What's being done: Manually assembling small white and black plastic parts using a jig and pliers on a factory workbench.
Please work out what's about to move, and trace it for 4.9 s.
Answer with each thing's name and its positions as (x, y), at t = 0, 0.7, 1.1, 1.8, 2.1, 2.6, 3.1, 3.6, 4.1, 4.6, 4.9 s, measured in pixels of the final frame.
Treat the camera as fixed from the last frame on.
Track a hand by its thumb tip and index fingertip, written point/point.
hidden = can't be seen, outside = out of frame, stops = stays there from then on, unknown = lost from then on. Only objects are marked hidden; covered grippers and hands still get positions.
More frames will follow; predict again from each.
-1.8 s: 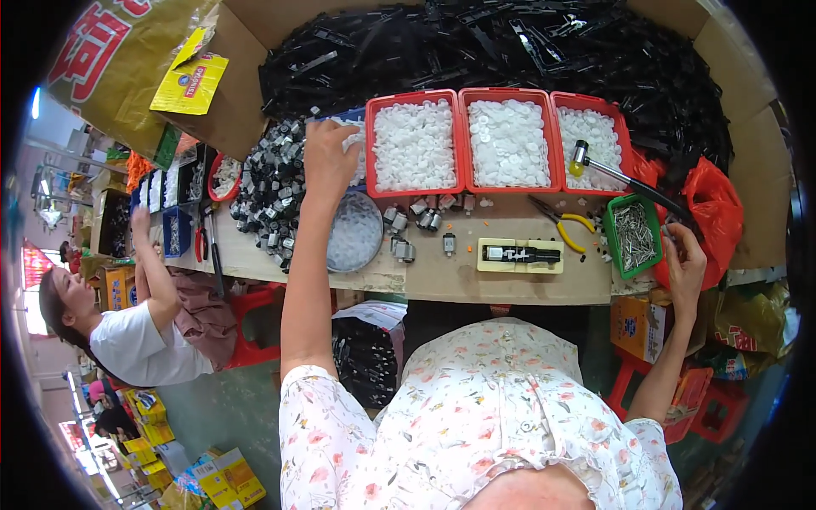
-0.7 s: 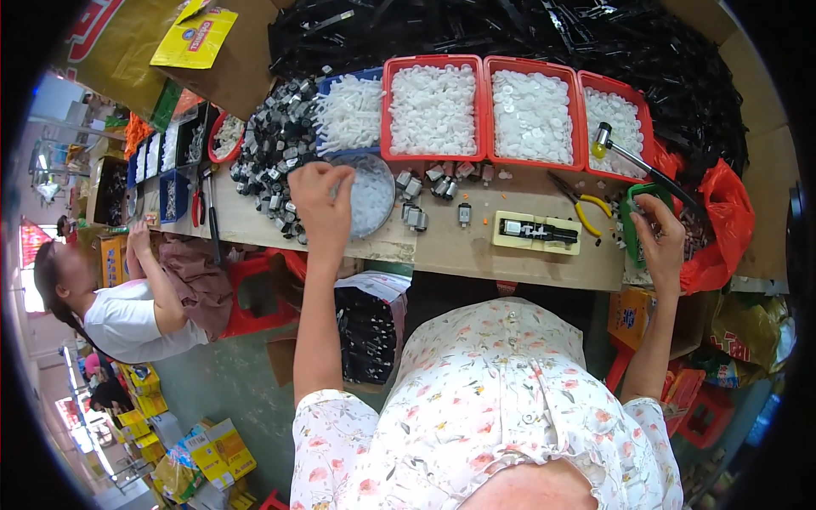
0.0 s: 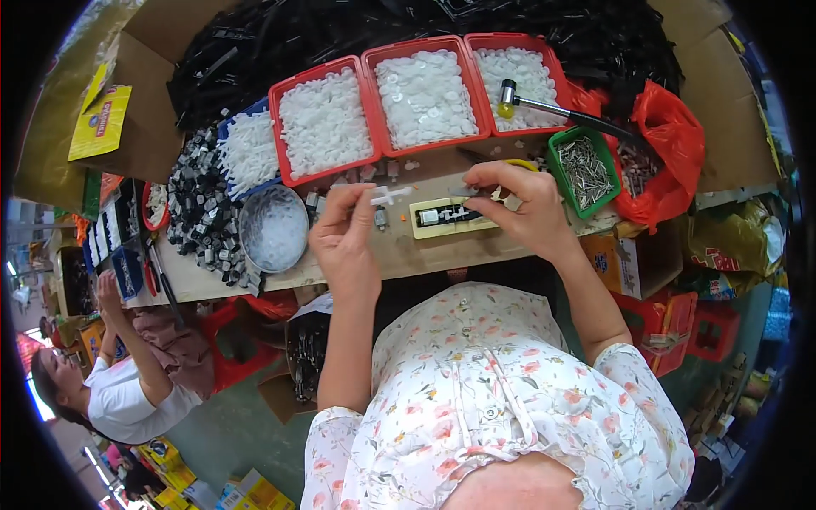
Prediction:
white forked plastic rod: (389, 195) (417, 200) (424, 200) (254, 286) (260, 273) (258, 279) (268, 276) (295, 274) (407, 234) (415, 222) (418, 220)
small grey metal spring: (469, 190) (457, 199) (451, 201) (471, 196) (462, 199) (463, 201) (455, 204) (430, 223) (427, 225) (441, 217) (440, 218)
left hand: (372, 197)/(372, 192) (401, 200)/(402, 193) (407, 199)/(406, 191) (255, 262)/(250, 259) (252, 272)/(247, 269) (250, 284)/(245, 280) (269, 283)/(267, 278) (284, 282)/(282, 277) (390, 234)/(387, 225) (399, 223)/(398, 215) (403, 222)/(403, 214)
right hand: (472, 204)/(472, 178) (463, 210)/(465, 189) (469, 207)/(467, 197) (479, 201)/(479, 189) (474, 201)/(472, 192) (476, 205)/(474, 194) (470, 207)/(466, 198) (442, 228)/(439, 216) (443, 232)/(440, 217) (461, 223)/(458, 211) (457, 229)/(456, 216)

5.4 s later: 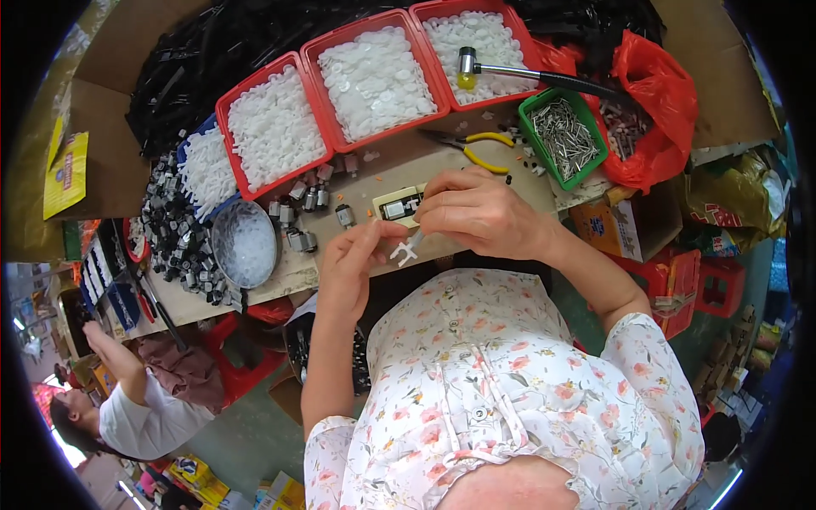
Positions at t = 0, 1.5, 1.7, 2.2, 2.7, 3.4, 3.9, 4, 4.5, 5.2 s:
white forked plastic rod: (407, 250) (399, 243) (382, 239) (393, 248) (352, 225) (345, 246) stops
small grey metal spring: (416, 237) (393, 226) (376, 222) (389, 230) (353, 223) (357, 236) stops
small white plastic collar: hidden hidden hidden (523, 194) (516, 194) (513, 194) (510, 196) (509, 196) (511, 205) (514, 208)
left hand: (373, 223)/(401, 229) (382, 222)/(397, 221) (364, 224)/(382, 221) (374, 227)/(394, 229) (351, 237)/(343, 237) (494, 190)/(496, 185) (492, 187)/(496, 179) (493, 186)/(497, 177) (505, 201)/(494, 197) (505, 208)/(495, 202)
right hand: (443, 229)/(429, 225) (516, 199)/(506, 182) (530, 203)/(530, 182) (525, 201)/(530, 192) (521, 199)/(522, 184) (522, 208)/(525, 192) (516, 208)/(517, 193) (518, 205)/(518, 191) (509, 216)/(514, 200) (513, 216)/(518, 201)

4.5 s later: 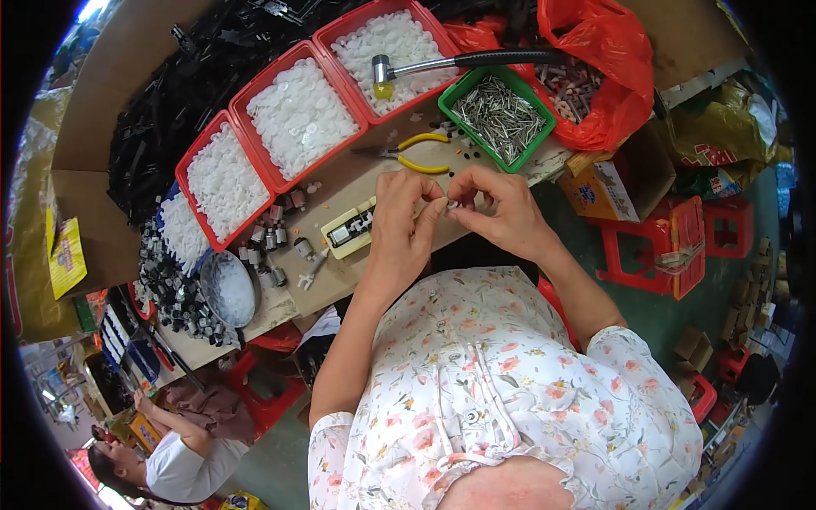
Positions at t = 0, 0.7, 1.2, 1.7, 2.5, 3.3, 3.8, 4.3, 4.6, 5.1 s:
white forked plastic rod: (309, 277) (309, 277) (309, 277) (309, 277) (323, 261) (355, 284) (373, 270) (376, 272) (377, 273) (383, 275)
small grey metal spring: (318, 264) (318, 264) (318, 264) (318, 264) (325, 260) (353, 264) (373, 257) (375, 257) hidden hidden
small white plastic collar: (453, 204) (455, 207) (444, 211) (449, 205) (438, 213) (374, 250) (384, 247) (385, 250) (378, 249) (378, 248)
tiny black ring: hidden (450, 207) (441, 212) (448, 205) (438, 212) (374, 249) hidden hidden hidden hidden
left hand: (444, 201)/(432, 200) (445, 208)/(434, 205) (438, 213)/(427, 211) (438, 219)/(435, 207) (322, 265)/(315, 263) (346, 260)/(365, 258) (369, 256)/(375, 248) (378, 257)/(379, 255) (380, 258)/(384, 255) (384, 260)/(393, 262)
right hand: (453, 215)/(455, 197) (455, 215)/(456, 199) (448, 223)/(447, 208) (453, 216)/(456, 201) (445, 221)/(447, 205) (383, 256)/(381, 244) (393, 253)/(391, 244) (395, 256)/(391, 249) (399, 259)/(396, 253) (396, 260)/(396, 255)

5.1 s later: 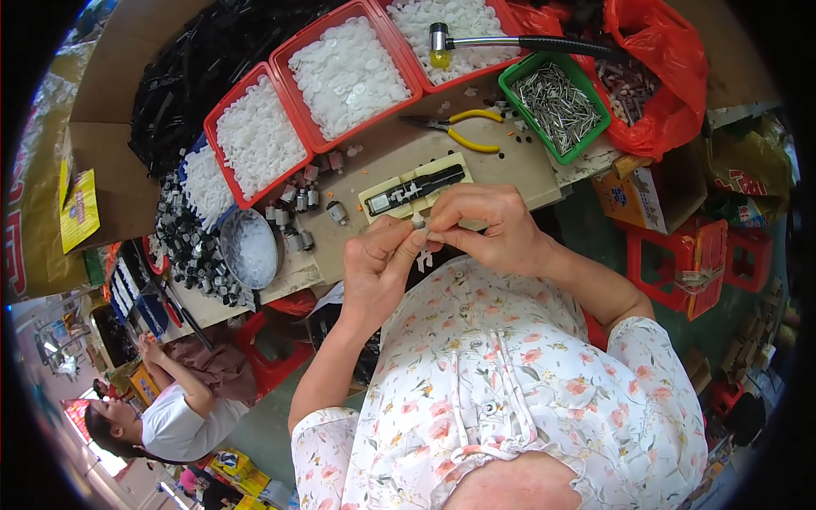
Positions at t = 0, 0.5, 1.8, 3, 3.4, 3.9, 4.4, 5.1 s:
white forked plastic rod: (423, 251) (422, 243) (409, 243) (429, 179) (425, 184) (431, 182) (434, 178) (430, 186)
small grey metal spring: hidden hidden (422, 231) (442, 174) (437, 179) (436, 181) (439, 177) (436, 183)
small white plastic collar: (420, 222) (426, 216) (439, 225) (460, 171) (453, 177) (453, 182) stops
left hand: (425, 235)/(433, 238) (419, 227)/(415, 219) (426, 211)/(439, 212) (416, 206)/(401, 179) (413, 206)/(404, 180) (424, 191)/(421, 177) (422, 191)/(420, 178) (421, 192)/(410, 157)
right hand: (437, 237)/(438, 232) (434, 226)/(438, 213) (452, 221)/(428, 200) (480, 169)/(472, 155) (473, 175)/(462, 161) (472, 182)/(455, 167) (469, 190)/(460, 170) outside

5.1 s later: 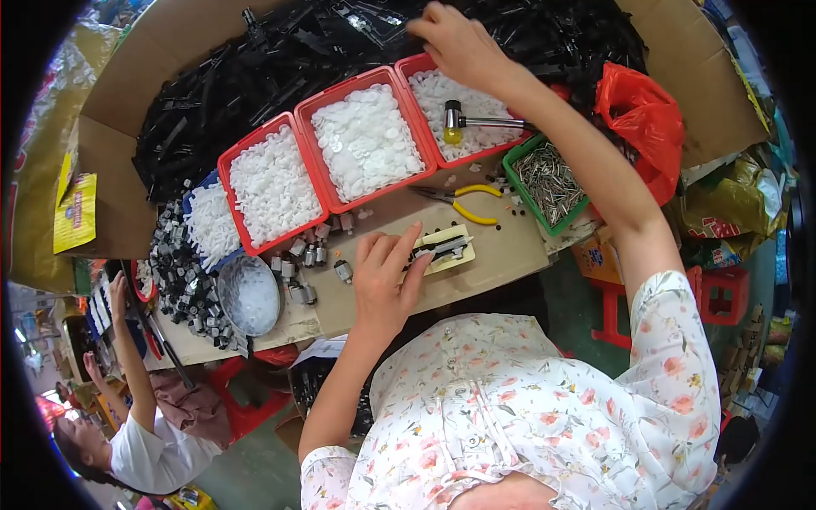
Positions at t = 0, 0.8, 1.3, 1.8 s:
long black plastic cover: hidden (422, 214) (425, 245) (419, 255)
left hand: (424, 258)/(418, 226) (370, 229)/(376, 210) (361, 245)/(355, 228) (376, 260)/(365, 244)
right hand: (428, 41)/(417, 27) (435, 230)/(424, 196) (452, 254)/(444, 224) (441, 264)/(433, 237)

